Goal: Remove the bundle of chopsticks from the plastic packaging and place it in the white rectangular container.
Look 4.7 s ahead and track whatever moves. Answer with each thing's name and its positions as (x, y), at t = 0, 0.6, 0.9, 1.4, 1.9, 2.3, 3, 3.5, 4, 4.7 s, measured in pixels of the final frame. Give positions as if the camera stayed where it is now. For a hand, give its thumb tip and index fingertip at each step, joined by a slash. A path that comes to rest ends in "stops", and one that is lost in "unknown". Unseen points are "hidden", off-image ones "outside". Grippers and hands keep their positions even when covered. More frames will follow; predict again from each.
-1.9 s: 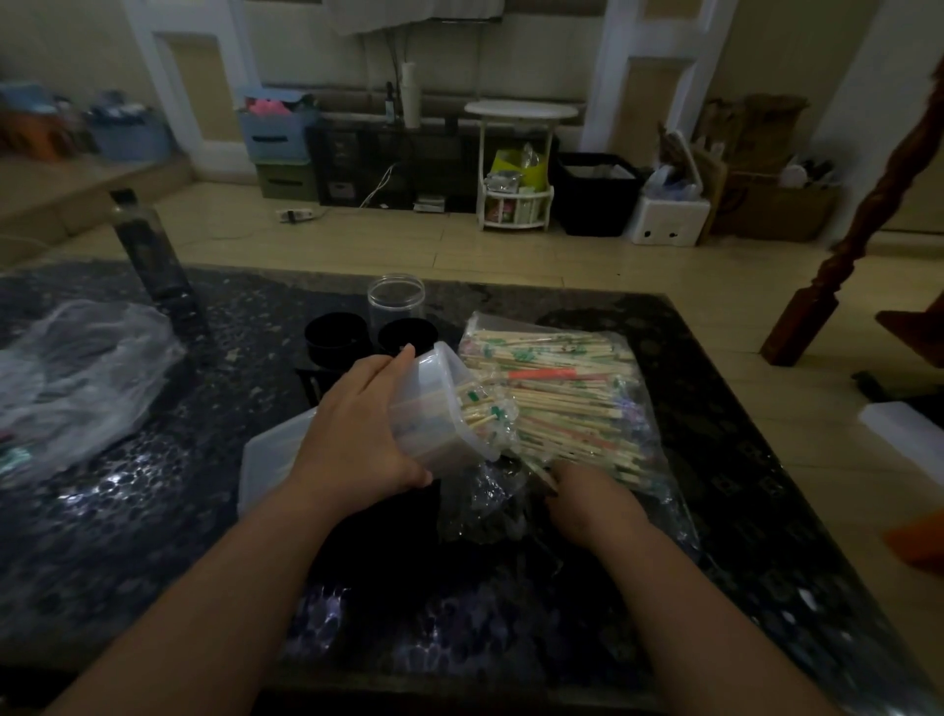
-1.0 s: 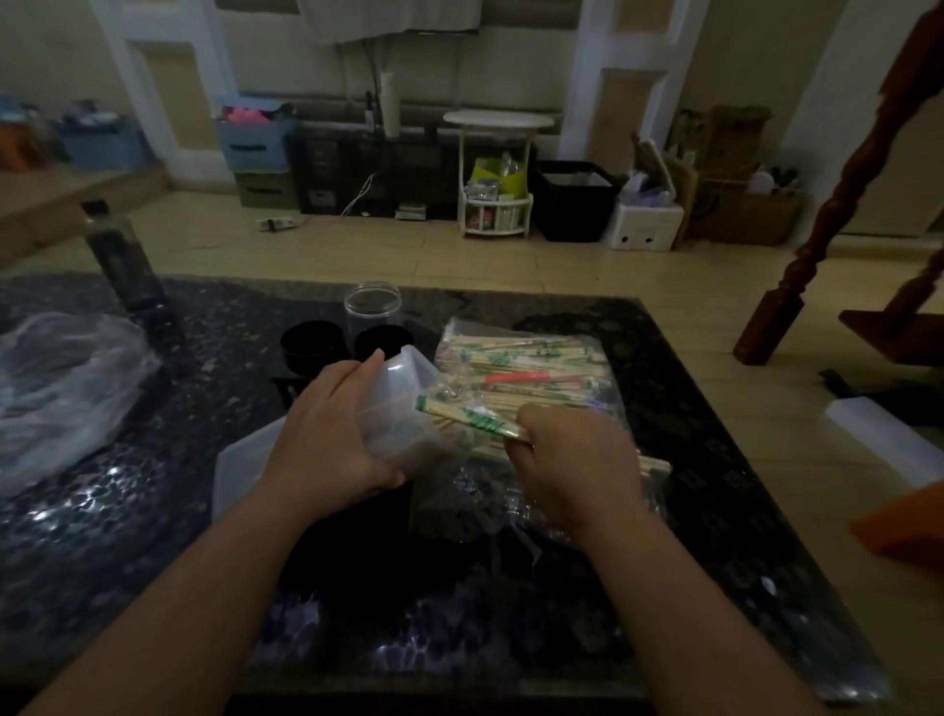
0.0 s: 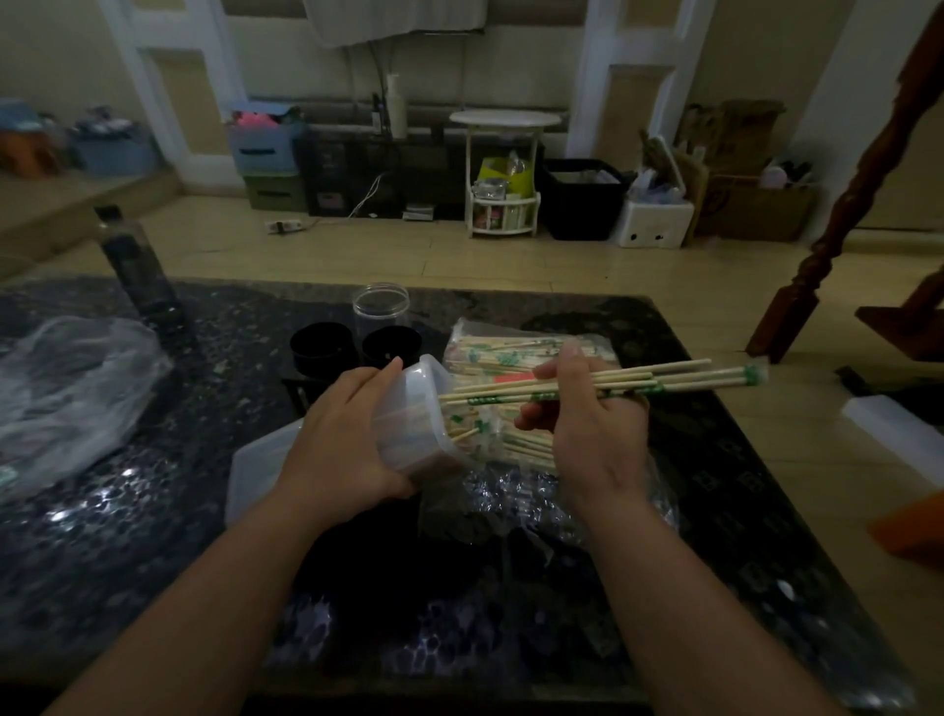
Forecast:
small bundle of wrapped chopsticks: (597, 385) (472, 423) (452, 427) hidden hidden hidden hidden hidden hidden hidden
small bundle of wrapped chopsticks: hidden hidden hidden hidden hidden hidden hidden (544, 487) (551, 500) (573, 498)
left hand: (425, 488)/(397, 357) (426, 492)/(401, 357) (424, 487)/(403, 356) (421, 490)/(395, 353) (420, 489)/(392, 353) (417, 485)/(390, 350) (416, 487)/(393, 353) (416, 485)/(391, 351) (419, 484)/(392, 351) (411, 476)/(380, 345)
right hand: (567, 345)/(534, 379) (506, 389)/(518, 385) (482, 418)/(493, 415) (535, 410)/(529, 420) (548, 506)/(543, 422) (567, 451)/(578, 439) (545, 487)/(533, 454) (529, 486)/(528, 470) (518, 504)/(536, 488) (527, 503)/(545, 497)

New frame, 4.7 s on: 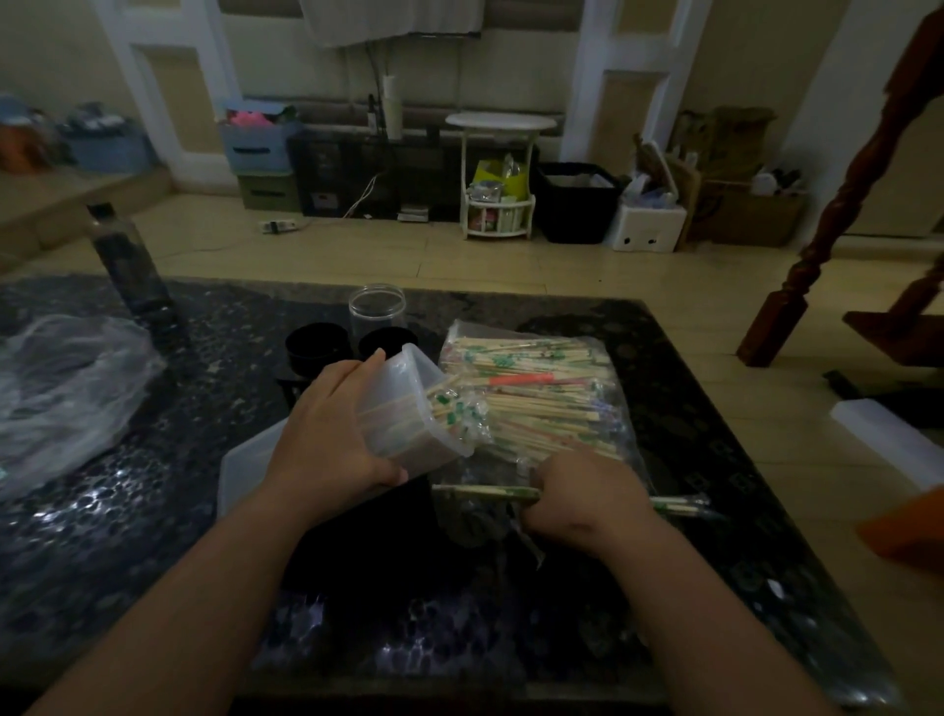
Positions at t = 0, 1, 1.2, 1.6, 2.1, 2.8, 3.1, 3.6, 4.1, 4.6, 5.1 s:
small bundle of wrapped chopsticks: (568, 499) (591, 396) (583, 393) (482, 414) (450, 425) hidden hidden hidden hidden hidden hidden
left hand: (407, 476)/(378, 346) (426, 483)/(396, 358) (423, 487)/(401, 359) (415, 492)/(399, 358) (416, 494)/(402, 363) (418, 487)/(405, 348) (418, 490)/(402, 350) (417, 487)/(401, 348) (422, 489)/(408, 351) stops
right hand: (523, 504)/(541, 498) (569, 353)/(539, 378) (560, 348)/(532, 383) (501, 390)/(502, 384) (486, 406)/(474, 415) (530, 450)/(540, 468) (532, 520)/(548, 518) (531, 474)/(543, 458) (552, 492)/(548, 480) (533, 494)/(536, 479) (539, 501)/(540, 491)

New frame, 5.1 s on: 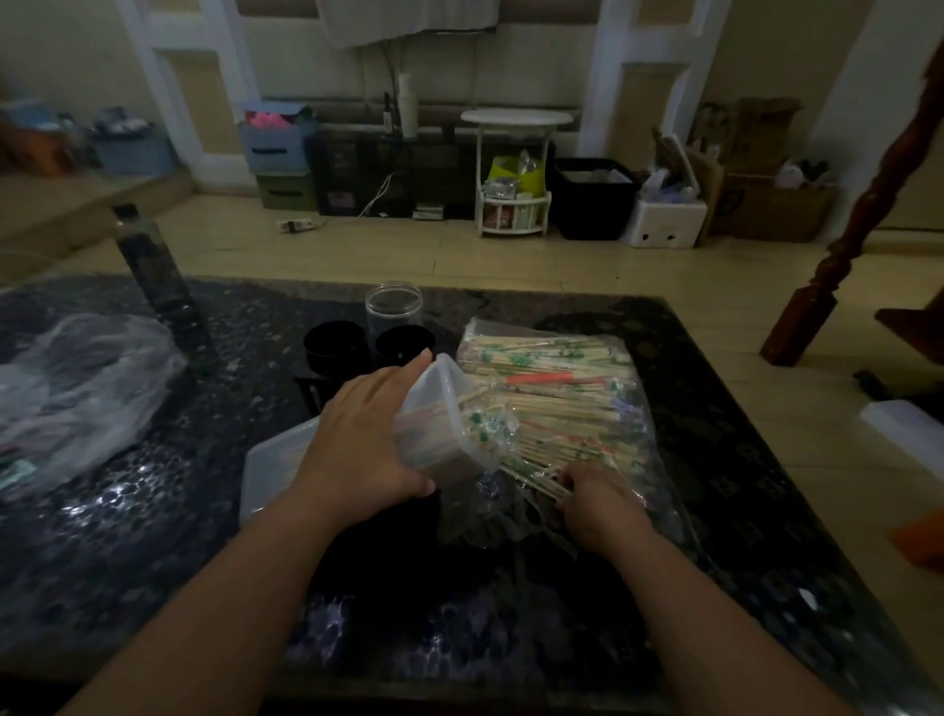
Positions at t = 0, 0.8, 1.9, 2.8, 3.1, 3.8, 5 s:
small bundle of wrapped chopsticks: (571, 495) (579, 486) (583, 412) (523, 412) (497, 419) hidden hidden
left hand: (438, 485)/(428, 348) (439, 485)/(425, 347) (431, 493)/(422, 353) (435, 508)/(439, 361) (437, 507)/(441, 362) (436, 505)/(441, 360) (431, 484)/(414, 343)
right hand: (558, 503)/(559, 492) (576, 503)/(564, 480) (550, 404)/(562, 399) (533, 387)/(537, 395) (519, 390)/(533, 384) (532, 396)/(521, 373) (563, 499)/(579, 514)

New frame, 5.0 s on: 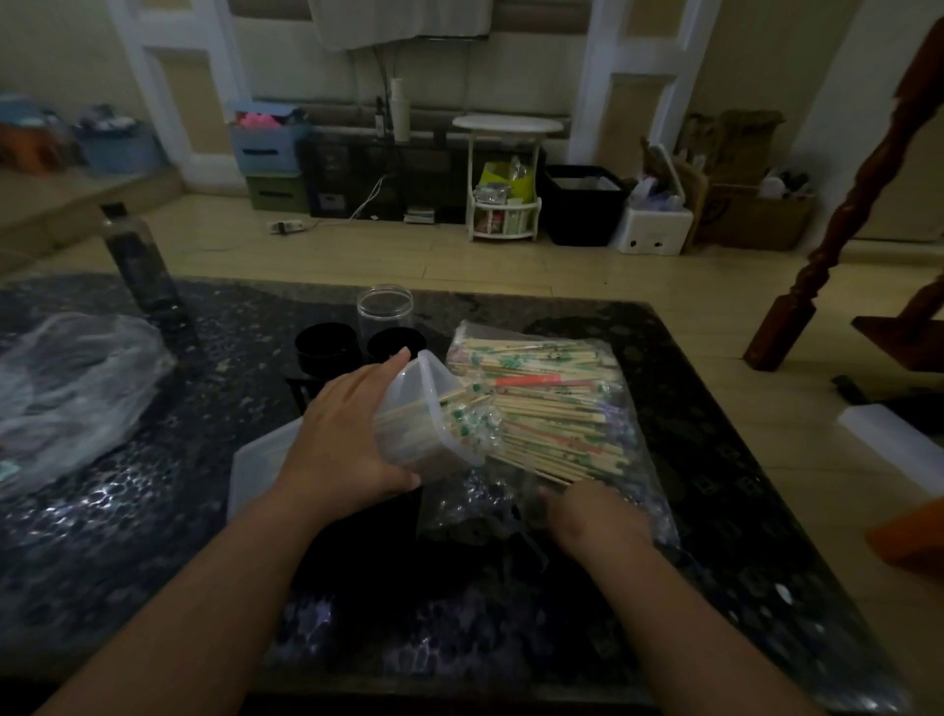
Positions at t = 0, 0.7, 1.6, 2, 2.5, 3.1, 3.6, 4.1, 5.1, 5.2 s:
small bundle of wrapped chopsticks: hidden (551, 475) (556, 494) (559, 492) (555, 491) (568, 448) (597, 399) (570, 387) (456, 420) (455, 417)
left hand: (421, 482)/(406, 345) (425, 478)/(409, 343) (430, 479)/(416, 346) (431, 479)/(417, 349) (427, 478)/(412, 345) (423, 479)/(400, 343) (427, 483)/(406, 343) (423, 490)/(418, 353) (437, 490)/(423, 354) (435, 487)/(413, 351)
right hand: (550, 498)/(566, 513) (542, 484)/(542, 459) (543, 501)/(552, 490) (544, 496)/(555, 487) (529, 493)/(520, 483) (540, 445)/(572, 456) (558, 366)/(551, 391) (554, 355)/(535, 378) (488, 421)/(463, 412) (501, 408)/(475, 398)

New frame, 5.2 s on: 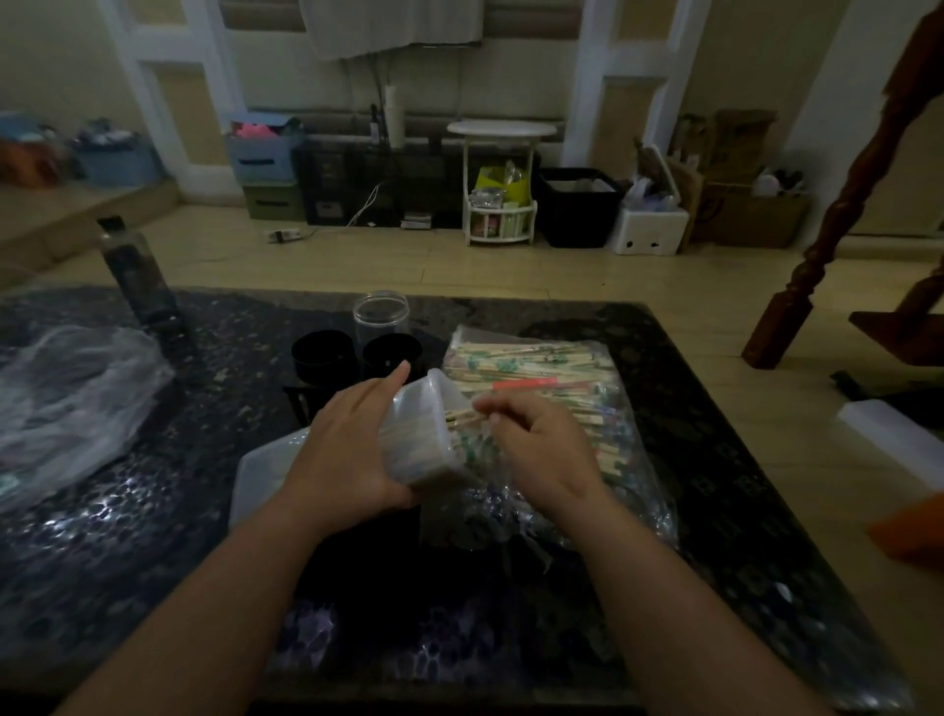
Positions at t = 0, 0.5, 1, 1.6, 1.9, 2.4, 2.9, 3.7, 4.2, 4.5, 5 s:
small bundle of wrapped chopsticks: hidden hidden hidden hidden hidden hidden (541, 479) (562, 496) (587, 509) (619, 498) (584, 414)
left hand: (431, 492)/(407, 358) (422, 505)/(406, 369) (419, 489)/(385, 364) (417, 488)/(386, 360) (416, 481)/(383, 359) (414, 481)/(381, 358) (416, 481)/(383, 357) (423, 491)/(396, 364) (420, 487)/(389, 362) (412, 485)/(381, 358) (418, 492)/(385, 362)
right hand: (495, 412)/(469, 402) (495, 418)/(484, 410) (555, 510)/(569, 511) (548, 481)/(549, 449) (540, 481)/(543, 468) (542, 478)/(550, 460) (530, 482)/(528, 472) (539, 501)/(552, 490) (531, 508)/(527, 501) (522, 515)/(568, 496) (542, 398)/(571, 418)

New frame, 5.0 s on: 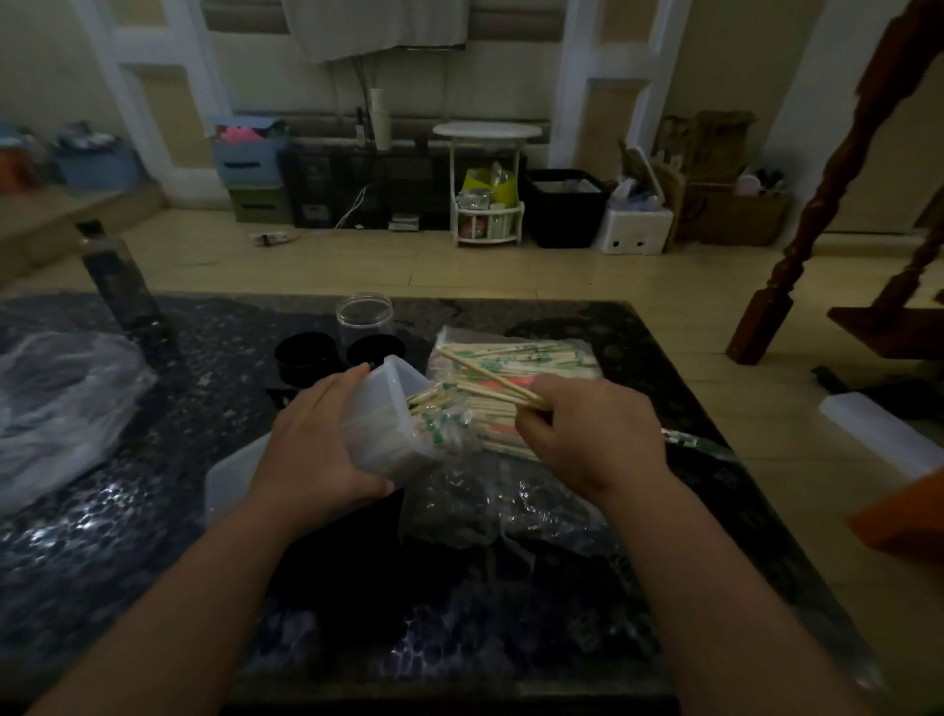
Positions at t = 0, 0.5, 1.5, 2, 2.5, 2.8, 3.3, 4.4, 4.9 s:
small bundle of wrapped chopsticks: (561, 409) (523, 388) (487, 407) (433, 420) hidden hidden hidden hidden hidden
left hand: (399, 489)/(366, 363) (397, 492)/(371, 370) (403, 501)/(384, 369) stops
right hand: (520, 394)/(548, 413) (500, 373)/(500, 368) (473, 391)/(474, 392) (475, 404)/(471, 395) (491, 405)/(471, 391) (523, 456)/(529, 463) (528, 495)/(568, 521) (535, 472)/(535, 459) (533, 473)/(525, 479)

